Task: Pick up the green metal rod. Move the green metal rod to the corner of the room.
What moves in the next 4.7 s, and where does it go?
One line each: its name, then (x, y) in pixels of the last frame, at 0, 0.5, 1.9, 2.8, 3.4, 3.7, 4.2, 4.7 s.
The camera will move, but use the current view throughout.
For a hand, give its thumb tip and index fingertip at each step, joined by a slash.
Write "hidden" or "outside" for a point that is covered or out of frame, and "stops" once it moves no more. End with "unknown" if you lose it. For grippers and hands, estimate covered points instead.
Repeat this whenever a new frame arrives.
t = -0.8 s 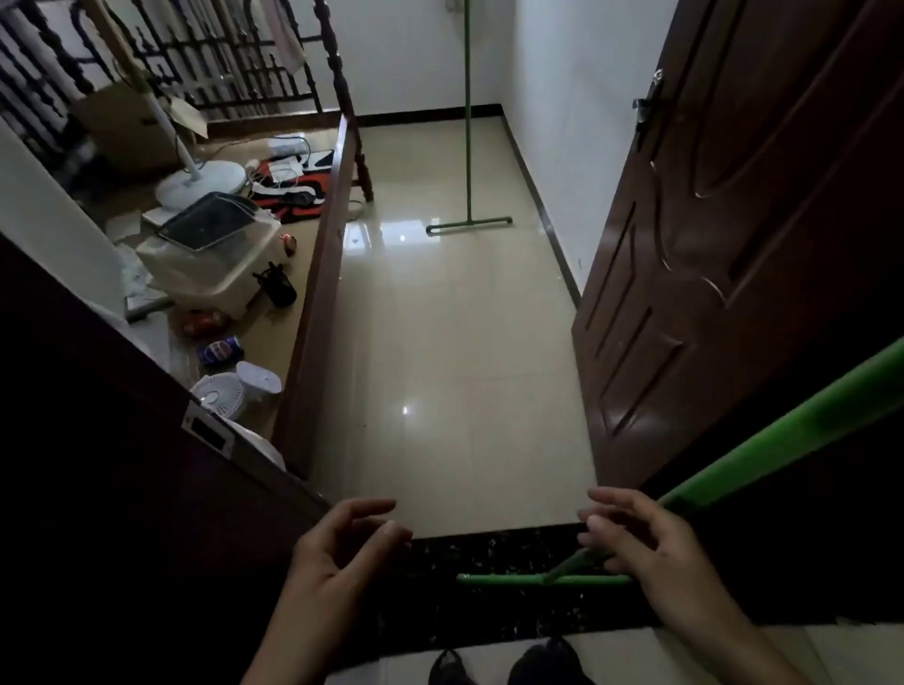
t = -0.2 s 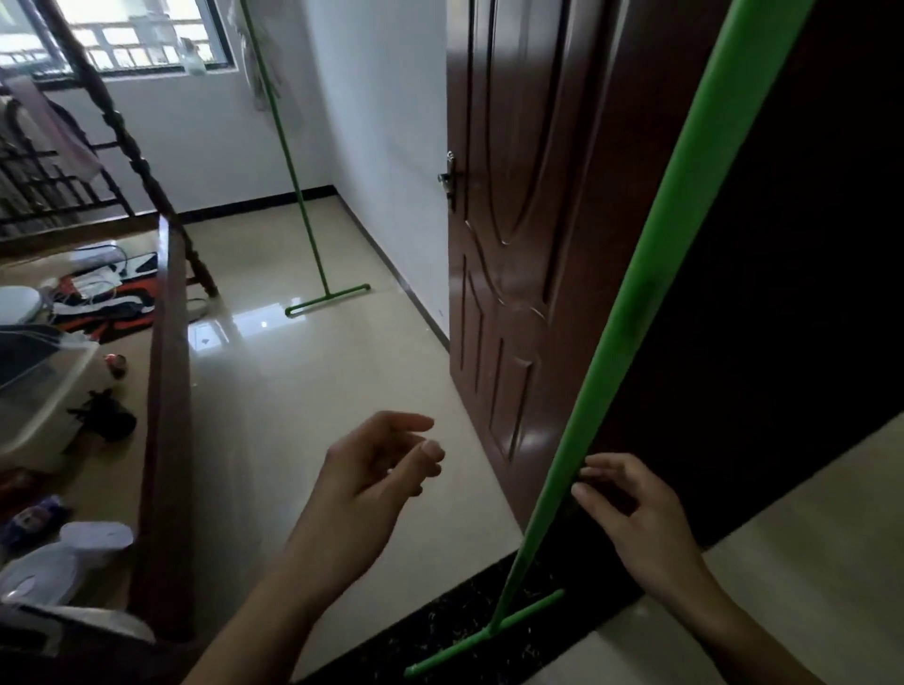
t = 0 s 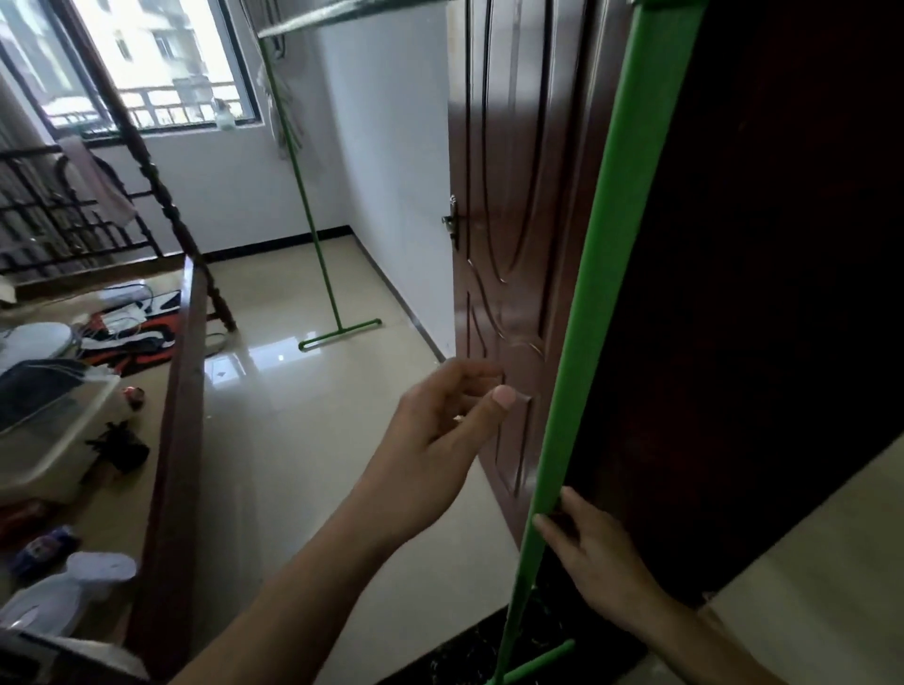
green metal rod rack: (582, 353) (507, 303) (247, 207) (213, 164) (206, 144) (211, 142) (222, 137) (278, 134)
left hand: (505, 389)/(513, 368) (565, 308)/(567, 298) (245, 186)/(248, 189) (204, 141)/(205, 140) (199, 124)/(202, 127) (210, 138)/(212, 138) (208, 133)/(212, 128) (258, 124)/(263, 124)
right hand: (533, 516)/(526, 506) (509, 489)/(516, 482) (276, 317)/(283, 311) (230, 238)/(237, 236) (221, 206)/(227, 206) (222, 195)/(228, 196) (219, 193)/(230, 193) (267, 187)/(274, 187)

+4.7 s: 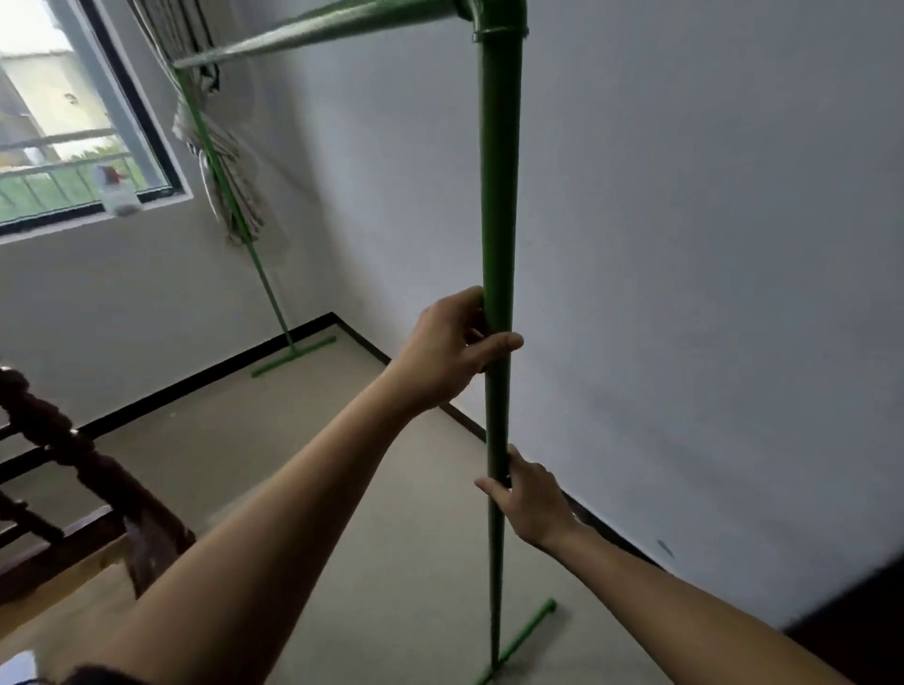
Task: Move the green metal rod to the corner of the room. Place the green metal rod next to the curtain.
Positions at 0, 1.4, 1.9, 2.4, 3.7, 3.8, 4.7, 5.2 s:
green metal rod rack: (497, 318) (661, 288) (263, 237) (263, 237) (263, 237) (263, 237) (263, 237) (304, 196)
left hand: (519, 335)/(505, 319) (591, 294)/(588, 289) (236, 501)/(244, 499) (175, 453)/(184, 455) (122, 277)/(126, 277) (120, 260)/(124, 260) (168, 159)/(170, 157) (208, 127)/(208, 125)
right hand: (475, 476)/(491, 469) (602, 397)/(615, 410) (470, 442)/(471, 444) (387, 387)/(385, 388) (234, 246)/(236, 250) (230, 237)/(229, 239) (210, 192)/(214, 192) (220, 175)/(228, 177)

